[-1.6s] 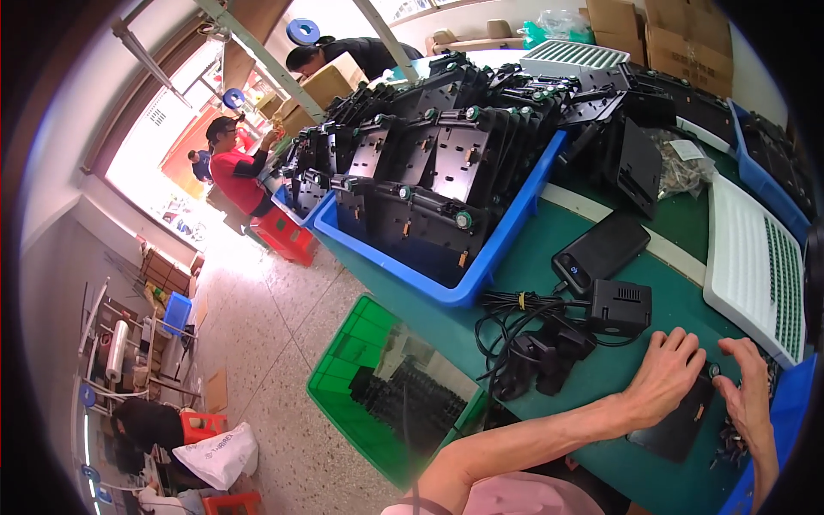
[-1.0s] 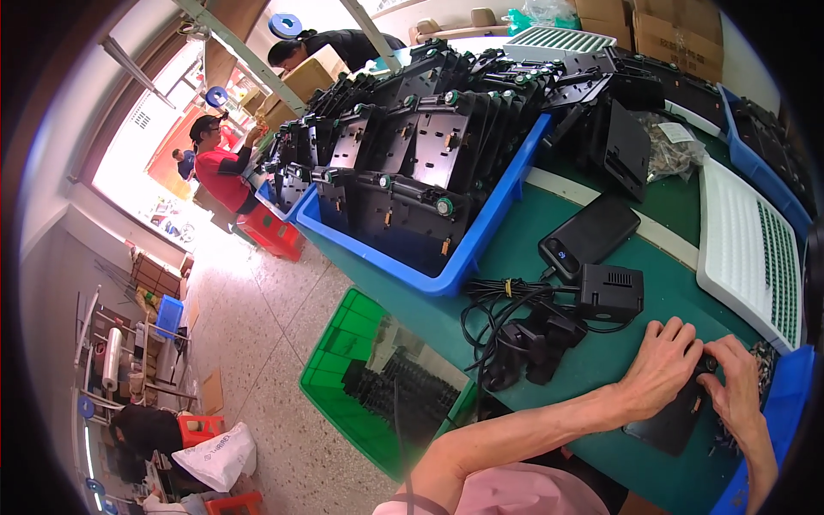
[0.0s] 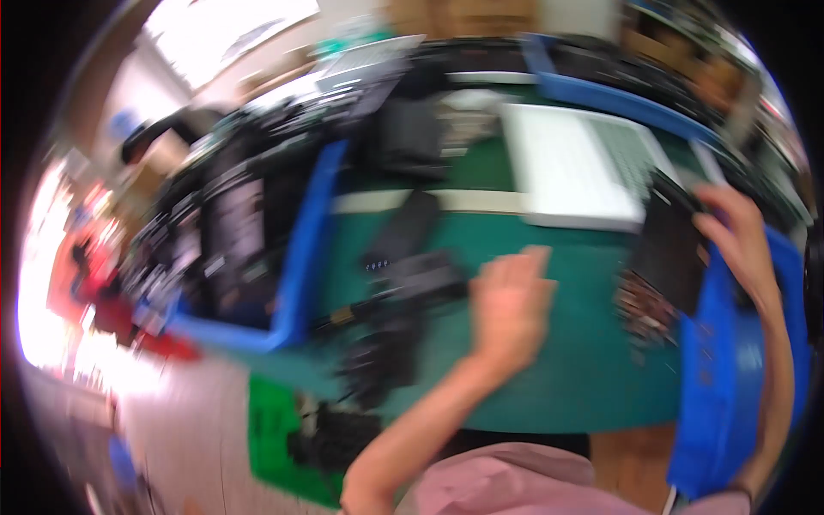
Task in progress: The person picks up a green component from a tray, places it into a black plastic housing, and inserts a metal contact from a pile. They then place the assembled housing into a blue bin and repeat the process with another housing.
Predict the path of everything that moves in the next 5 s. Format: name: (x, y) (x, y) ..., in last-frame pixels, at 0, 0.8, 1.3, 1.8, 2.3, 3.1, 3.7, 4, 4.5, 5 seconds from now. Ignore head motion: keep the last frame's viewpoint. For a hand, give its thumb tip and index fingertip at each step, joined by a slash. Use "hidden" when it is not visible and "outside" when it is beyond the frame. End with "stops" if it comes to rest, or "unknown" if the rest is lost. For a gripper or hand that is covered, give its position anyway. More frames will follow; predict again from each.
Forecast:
black plastic housing: (669, 245) (755, 295) (727, 280) (721, 277) (725, 281) (746, 279) stops
black plastic housing: (412, 135) (412, 135) (412, 135) (412, 135) (412, 135) (412, 135) (441, 105) (534, 128) (575, 318) (572, 318)
left hand: (546, 286)/(540, 251) (536, 296)/(521, 264) (538, 303)/(526, 272) (542, 308)/(529, 280) (547, 313)/(535, 286) (576, 338)/(578, 306) (583, 337)/(582, 307) (574, 322)/(580, 294) (554, 306)/(562, 267) (541, 310)/(552, 277)
right hand: (704, 223)/(698, 195) (777, 308)/(782, 304) (747, 298)/(756, 286) (741, 296)/(750, 286) (742, 297)/(752, 284) (471, 199)/(474, 156) (465, 136)/(464, 121) (572, 112)/(565, 116) (554, 255)/(551, 262) (634, 171)/(624, 167)

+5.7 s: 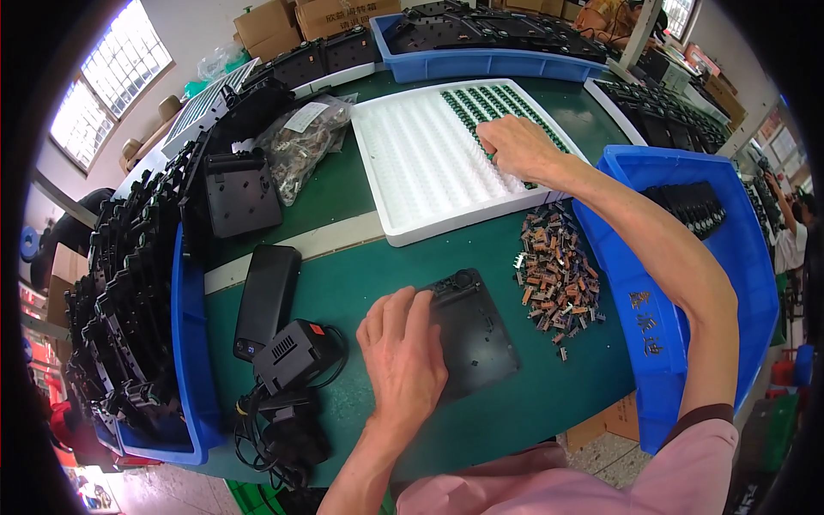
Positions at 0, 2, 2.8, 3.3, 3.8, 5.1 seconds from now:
round green component: (491, 157) (465, 276) stops
small copper metal contact: hidden hidden hidden (516, 288) (501, 295) (491, 304)
right hand: (503, 153)/(496, 148) (480, 275)/(470, 268) (533, 273)/(523, 269) (531, 283)/(524, 278) (523, 294)/(517, 287) (502, 317)/(492, 309)

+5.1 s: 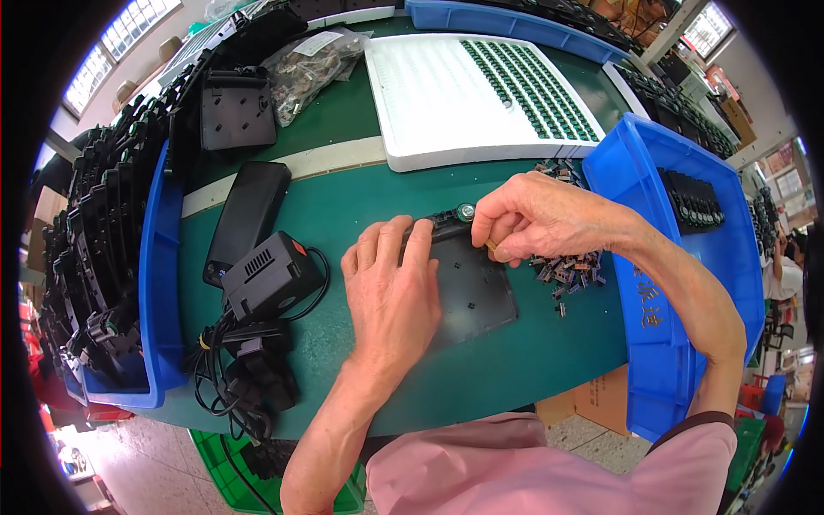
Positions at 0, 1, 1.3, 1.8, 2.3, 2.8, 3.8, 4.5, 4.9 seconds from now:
black plastic housing: (461, 278) (457, 279) (456, 280) (455, 282) (456, 283) (453, 285) (471, 296) (697, 200) (655, 196)
small copper metal contact: (491, 246) (489, 260) (488, 260) (490, 263) (489, 263) (487, 265) (502, 277) (695, 215) (650, 212)
left hand: (421, 267)/(424, 225) (409, 251)/(408, 223) (408, 250)/(409, 224) (408, 248)/(408, 224) (407, 257)/(410, 224) (409, 251)/(410, 225) (407, 253)/(416, 216) (406, 261)/(397, 215) (404, 264)/(401, 222)
right hand: (501, 260)/(490, 252) (496, 270)/(486, 258) (494, 273)/(483, 259) (499, 267)/(489, 255) (508, 266)/(494, 259) (504, 252)/(495, 240) (499, 236)/(495, 221) (718, 215)/(722, 196) (677, 216)/(681, 202)

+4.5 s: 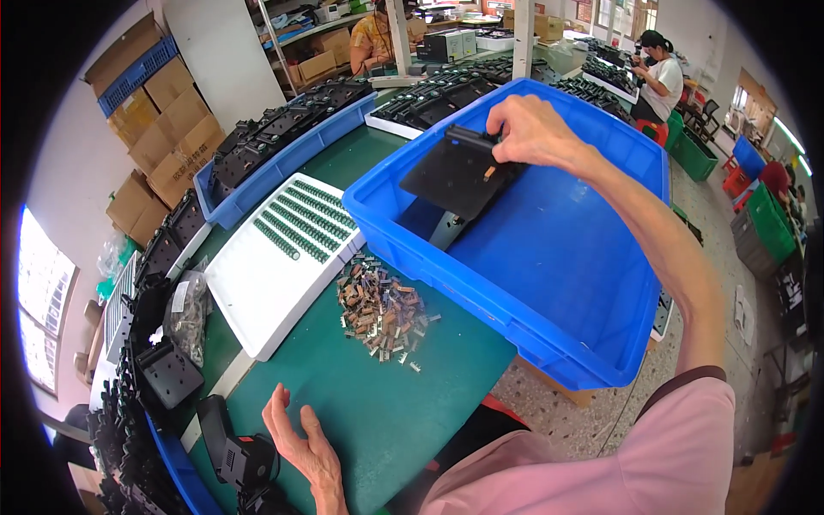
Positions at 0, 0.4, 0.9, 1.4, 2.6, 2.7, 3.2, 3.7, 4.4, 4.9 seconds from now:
black plastic housing: (461, 173) (437, 206) (438, 209) (434, 208) (413, 215) stops
black plastic housing: (170, 373) (170, 373) (170, 373) (170, 373) (168, 364) (166, 358) (195, 355) (209, 371) (205, 353) (315, 404)
black plastic housing: hidden hidden hidden hidden hidden hidden (176, 333) (200, 380) (231, 374) (231, 374)
small copper metal contact: (489, 173) (460, 210) (454, 222) (452, 223) hidden hidden hidden hidden hidden hidden
left hand: (304, 409)/(279, 388) (307, 411)/(285, 389) (316, 412)/(296, 390) (322, 414)/(303, 395) (364, 400)/(345, 376) (363, 400)/(345, 376) (357, 397)/(340, 377) (355, 398)/(340, 378) (345, 398)/(331, 380) (287, 415)/(283, 415)
right hand: (499, 153)/(494, 131) (478, 190)/(474, 174) (468, 202)/(467, 186) (458, 197)/(462, 175) (194, 398)/(180, 369) (193, 385)/(181, 365) (209, 339)/(205, 326) (240, 377)/(226, 367) (234, 353)/(228, 339) (375, 406)/(342, 400)

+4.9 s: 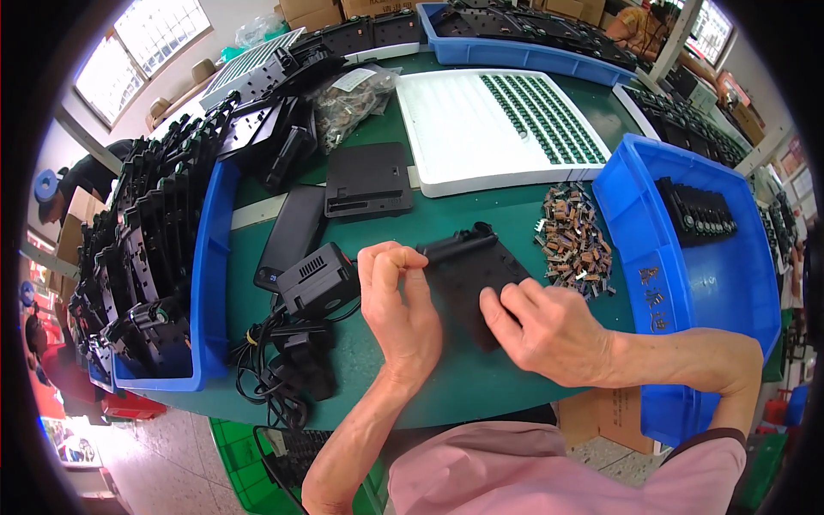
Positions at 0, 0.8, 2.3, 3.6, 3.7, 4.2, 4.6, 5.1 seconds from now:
black plastic housing: (476, 281) (484, 301) (487, 300) stops
round green component: hidden (524, 137) (482, 249) (487, 250) (487, 250) (485, 251) (476, 245) (476, 245)
left hand: (417, 266)/(420, 264) (450, 287)/(455, 256) stops
right hand: (518, 325)/(500, 296) (536, 137)/(527, 131) (488, 252)/(488, 244) (506, 241)/(493, 235) (506, 240)/(493, 234) (500, 252)/(492, 244) (539, 235)/(533, 226) (542, 238)/(535, 234)

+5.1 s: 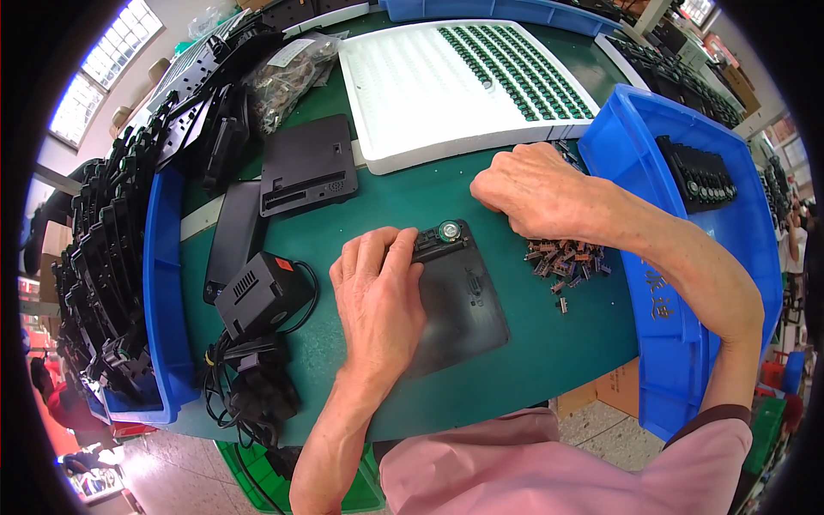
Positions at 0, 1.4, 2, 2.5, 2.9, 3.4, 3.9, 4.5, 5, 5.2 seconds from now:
small copper metal contact: hidden (462, 238) (462, 231) (465, 240) (460, 239) (461, 254) (463, 264) (463, 271) stops
right hand: (519, 208)/(510, 204) (468, 253)/(455, 245) (458, 229)/(452, 239) (462, 245)/(455, 243) (470, 248)/(460, 245) (468, 258)/(463, 257) (471, 269)/(461, 266) (474, 271)/(463, 267) (480, 257)/(471, 264) (477, 260)/(470, 266)

